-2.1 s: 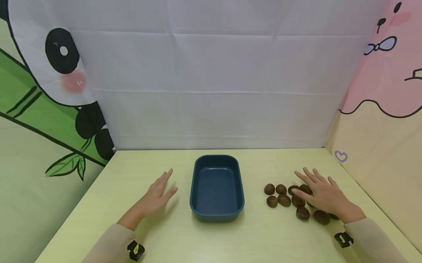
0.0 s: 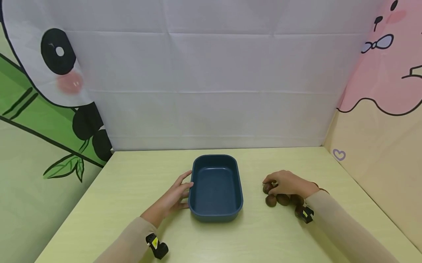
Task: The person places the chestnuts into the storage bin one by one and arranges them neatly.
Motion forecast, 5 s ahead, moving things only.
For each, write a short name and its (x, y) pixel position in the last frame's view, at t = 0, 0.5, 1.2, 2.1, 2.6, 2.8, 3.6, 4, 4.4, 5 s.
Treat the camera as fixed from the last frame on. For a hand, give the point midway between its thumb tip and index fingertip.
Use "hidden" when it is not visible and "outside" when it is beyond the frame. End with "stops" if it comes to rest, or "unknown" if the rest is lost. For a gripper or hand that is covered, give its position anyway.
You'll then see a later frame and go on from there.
brown chestnut: (268, 188) (269, 186) (239, 165) (206, 166) (204, 171) stops
right hand: (259, 188) (260, 186) (231, 167) (199, 167) (199, 170) (200, 169) (212, 162) (226, 165) (247, 182) (260, 200)

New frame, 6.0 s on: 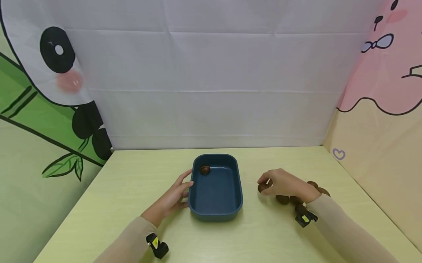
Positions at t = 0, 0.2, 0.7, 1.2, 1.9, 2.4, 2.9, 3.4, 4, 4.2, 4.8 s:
brown chestnut: (263, 187) (258, 180) (234, 166) (211, 167) (205, 177) stops
right hand: (254, 188) (249, 180) (225, 169) (202, 170) (197, 177) (197, 178) (197, 177) (204, 171) (228, 163) (240, 167) (268, 183)

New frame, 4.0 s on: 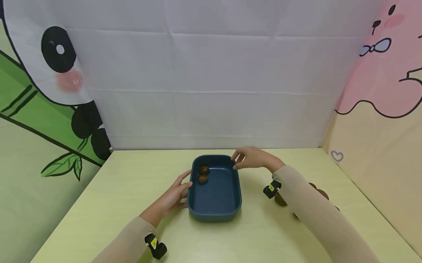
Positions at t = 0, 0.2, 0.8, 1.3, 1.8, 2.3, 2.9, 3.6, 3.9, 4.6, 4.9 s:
brown chestnut: (279, 189) (279, 189) (279, 189) (277, 188) (276, 186) (268, 174) (237, 169) (209, 184) (204, 188) stops
right hand: (227, 164) (239, 168) (267, 184) (269, 188) (267, 186) (259, 174) (230, 170) (201, 185) (196, 188) (197, 186) (200, 182)

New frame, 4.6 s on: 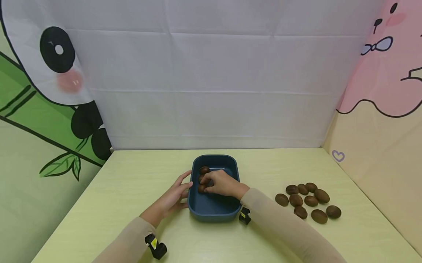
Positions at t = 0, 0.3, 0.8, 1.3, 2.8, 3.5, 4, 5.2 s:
brown chestnut: (282, 199) (282, 199) (282, 199) (282, 199) (265, 184) (218, 190) (203, 198) (201, 199)
right hand: (197, 186) (200, 182) (223, 176) (258, 186) (255, 185) (209, 190) (195, 198) (206, 195)

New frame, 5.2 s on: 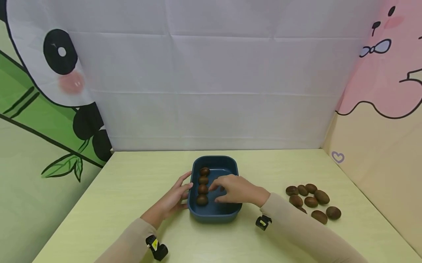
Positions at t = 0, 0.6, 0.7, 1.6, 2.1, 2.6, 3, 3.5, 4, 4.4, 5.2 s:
brown chestnut: (303, 210) (303, 210) (303, 210) (301, 214) (297, 209) (265, 193) (232, 193) (209, 205) (201, 209) stops
right hand: (207, 196) (249, 197) (254, 197) (289, 217) (285, 210) (255, 195) (221, 196) (200, 207) (193, 211) (192, 211) (225, 191)

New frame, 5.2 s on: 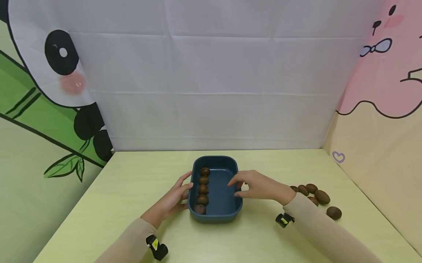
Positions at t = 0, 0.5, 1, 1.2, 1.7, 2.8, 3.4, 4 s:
brown chestnut: (292, 190) (292, 190) (292, 190) (291, 191) (291, 190) (288, 186) (257, 165) (219, 157)
right hand: (226, 191) (260, 184) (281, 186) (283, 187) (282, 188) (278, 186) (248, 166) (208, 159)

